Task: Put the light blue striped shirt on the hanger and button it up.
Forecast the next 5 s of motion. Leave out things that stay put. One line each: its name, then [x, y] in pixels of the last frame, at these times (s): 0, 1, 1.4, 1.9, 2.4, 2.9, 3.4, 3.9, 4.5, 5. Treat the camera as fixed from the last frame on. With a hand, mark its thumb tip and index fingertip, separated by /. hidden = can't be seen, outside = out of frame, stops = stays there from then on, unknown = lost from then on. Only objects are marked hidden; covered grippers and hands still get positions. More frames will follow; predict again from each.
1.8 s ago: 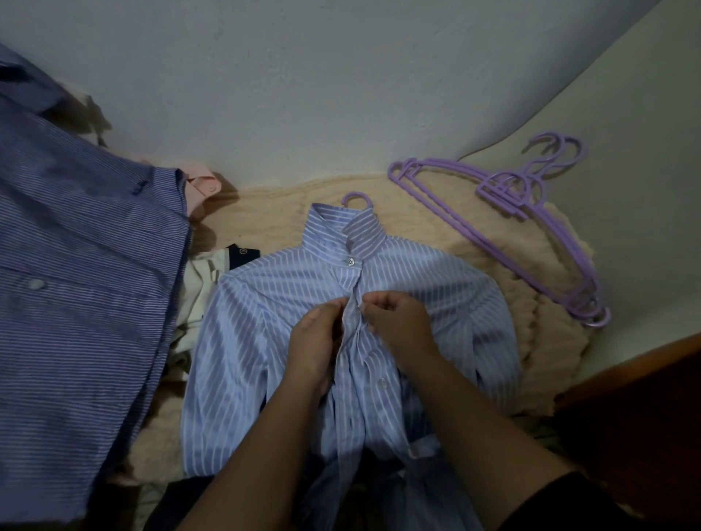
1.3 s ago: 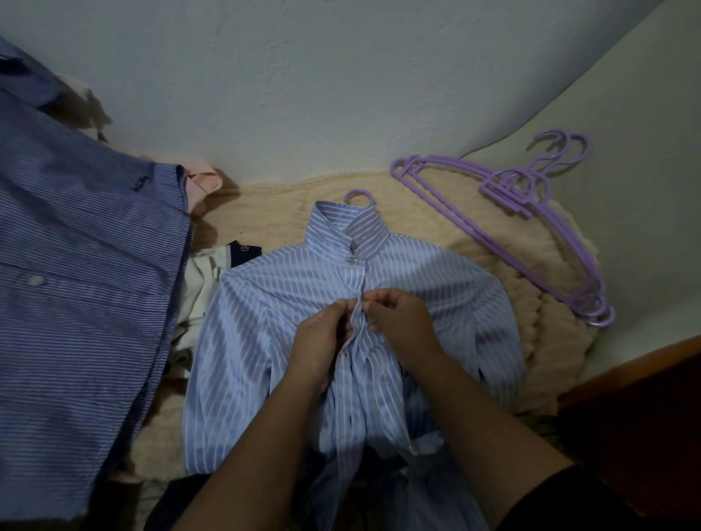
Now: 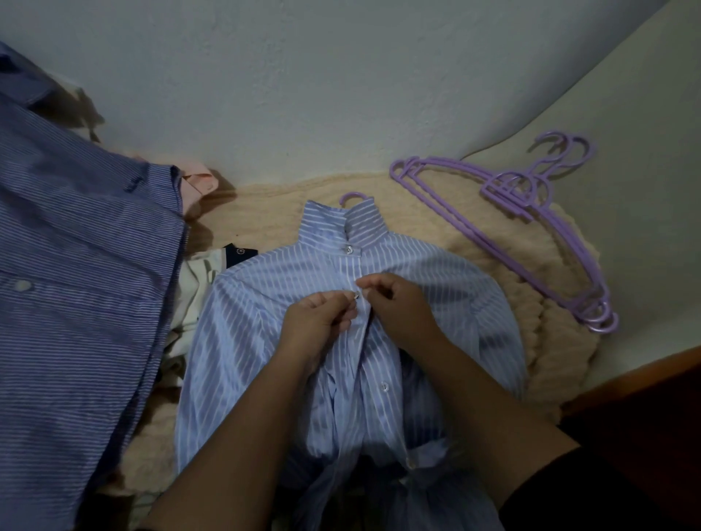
light blue striped shirt: [353, 350] [348, 330] [351, 340] [352, 340] [352, 344] stops
left hand: [348, 294]/[354, 299] [318, 258]/[305, 242] [335, 302]/[314, 278] [339, 305]/[332, 289] [347, 310]/[325, 293] [356, 307]/[336, 284] [349, 308]/[332, 289] [356, 316]/[334, 296] [363, 326]/[337, 298] [351, 320]/[333, 303]
right hand: [369, 289]/[357, 283] [387, 255]/[379, 234] [378, 301]/[376, 279] [369, 301]/[374, 286] [357, 308]/[377, 289] [365, 306]/[383, 293] [360, 309]/[378, 301] [358, 313]/[376, 296] [365, 319]/[385, 296] [363, 317]/[381, 298]

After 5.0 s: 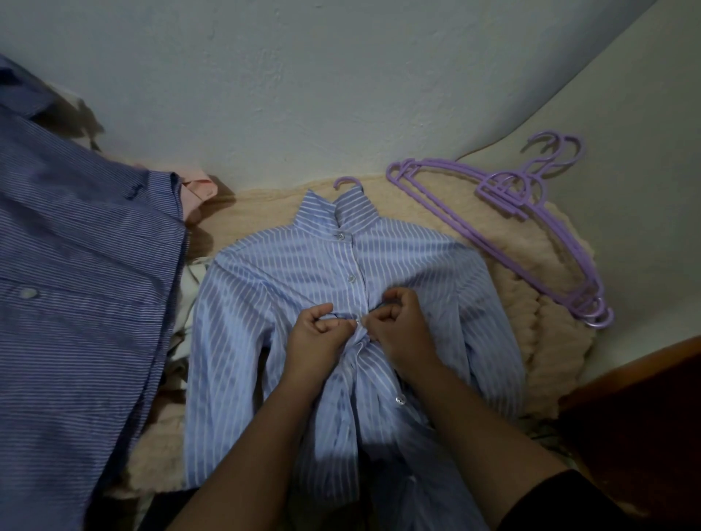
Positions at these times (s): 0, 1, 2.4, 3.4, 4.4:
left hand: [351, 321]/[333, 304] [352, 320]/[355, 324] [362, 335]/[360, 331] [354, 330]/[354, 335] [331, 303]/[334, 292]
right hand: [363, 318]/[380, 298] [366, 320]/[368, 317] [366, 321]/[390, 317] [366, 321]/[385, 313] [366, 303]/[375, 283]

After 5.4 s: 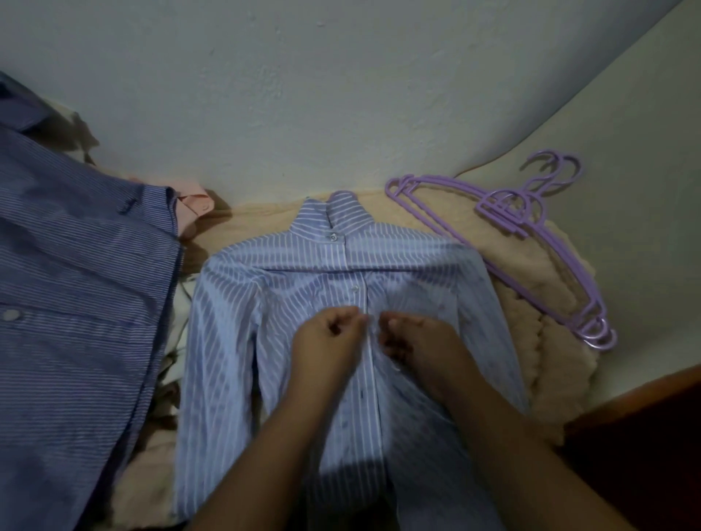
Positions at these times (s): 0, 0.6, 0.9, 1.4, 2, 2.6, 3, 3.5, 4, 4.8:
light blue striped shirt: [356, 359] [354, 370] [353, 371] [354, 371] [354, 369] [355, 372] [354, 379] [356, 388] stops
left hand: [359, 317]/[357, 315] [347, 357]/[339, 336] [342, 349]/[339, 330] [345, 343]/[341, 329] [360, 354]/[363, 354] [355, 347]/[358, 352] [379, 416]/[363, 424] [352, 411]/[361, 426] [344, 408]/[355, 422] [354, 409]/[359, 412]
right hand: [389, 326]/[377, 323] [367, 344]/[368, 356] [369, 340]/[367, 350] [367, 346]/[361, 342] [364, 343]/[357, 345] [369, 346]/[364, 342] [387, 399]/[381, 387] [367, 407]/[370, 428] [368, 402]/[364, 417] [361, 407]/[346, 394]

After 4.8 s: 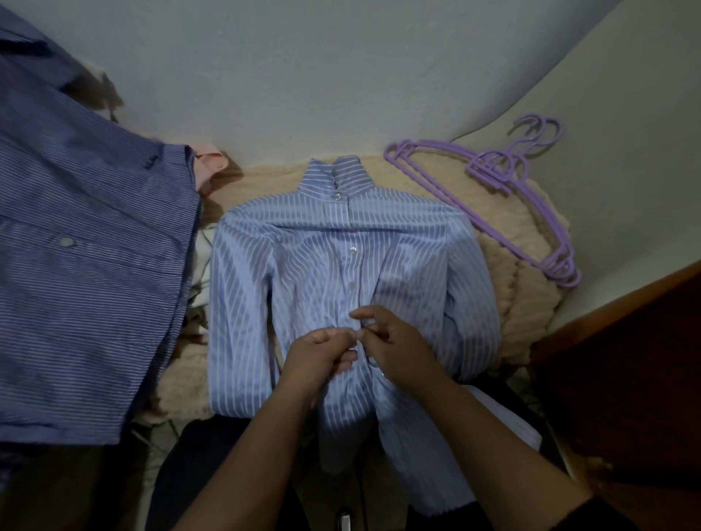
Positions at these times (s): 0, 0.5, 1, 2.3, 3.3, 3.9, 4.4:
light blue striped shirt: [353, 315] [354, 315] [354, 315] [353, 316] [346, 259] [346, 257] [350, 284]
left hand: [353, 333]/[357, 336] [357, 339]/[356, 344] [355, 336]/[356, 349] [327, 317]/[291, 268] [314, 187]/[332, 185] [346, 210]/[344, 198] [338, 267]/[334, 257]
right hand: [359, 330]/[347, 317] [356, 325]/[352, 331] [362, 333]/[365, 330] [395, 291]/[417, 262] [411, 166]/[409, 172] [391, 202]/[384, 197] [391, 278]/[392, 263]

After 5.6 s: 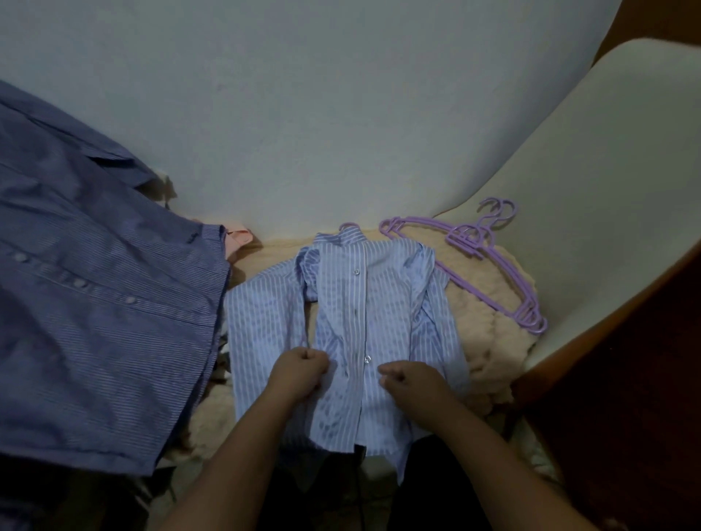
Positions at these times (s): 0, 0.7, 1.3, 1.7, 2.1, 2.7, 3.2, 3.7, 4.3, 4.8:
left hand: [322, 357]/[319, 369] [370, 331]/[349, 328] [354, 318]/[356, 332] [351, 320]/[351, 329] [349, 322]/[358, 330] [359, 329]/[361, 335] [357, 328]/[355, 335] [363, 381]/[351, 374] [359, 363]/[365, 368] [361, 362]/[353, 374]
right hand: [379, 373]/[376, 363] [372, 329]/[369, 323] [366, 326]/[366, 335] [365, 323]/[365, 331] [368, 323]/[358, 313] [363, 324]/[359, 325] [367, 326]/[362, 321] [370, 368]/[367, 354] [374, 363]/[368, 356] [381, 359]/[375, 346]

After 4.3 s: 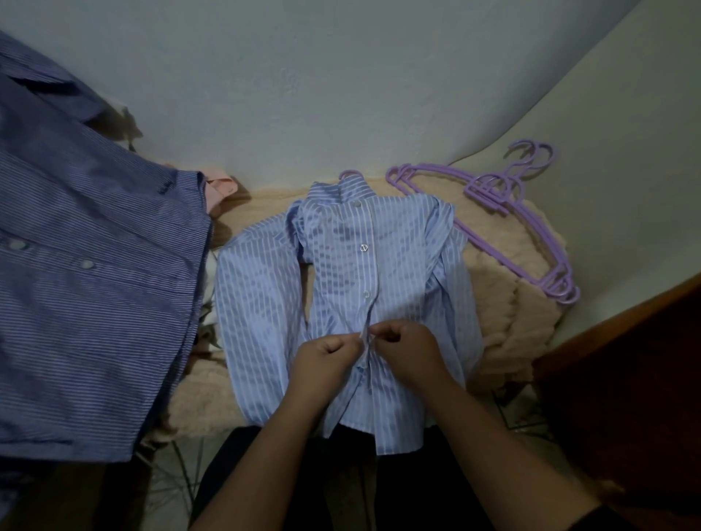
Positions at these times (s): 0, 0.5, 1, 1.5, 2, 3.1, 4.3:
left hand: [360, 338]/[367, 344] [363, 337]/[354, 352] [364, 330]/[363, 355] [366, 351]/[366, 355] [374, 351]/[371, 356] [368, 357]/[369, 367] [365, 354]/[357, 363]
right hand: [378, 337]/[371, 328] [386, 332]/[379, 317] [378, 337]/[375, 313] [378, 337]/[359, 323] [376, 342]/[371, 334] [376, 351]/[407, 342] [375, 358]/[373, 355]

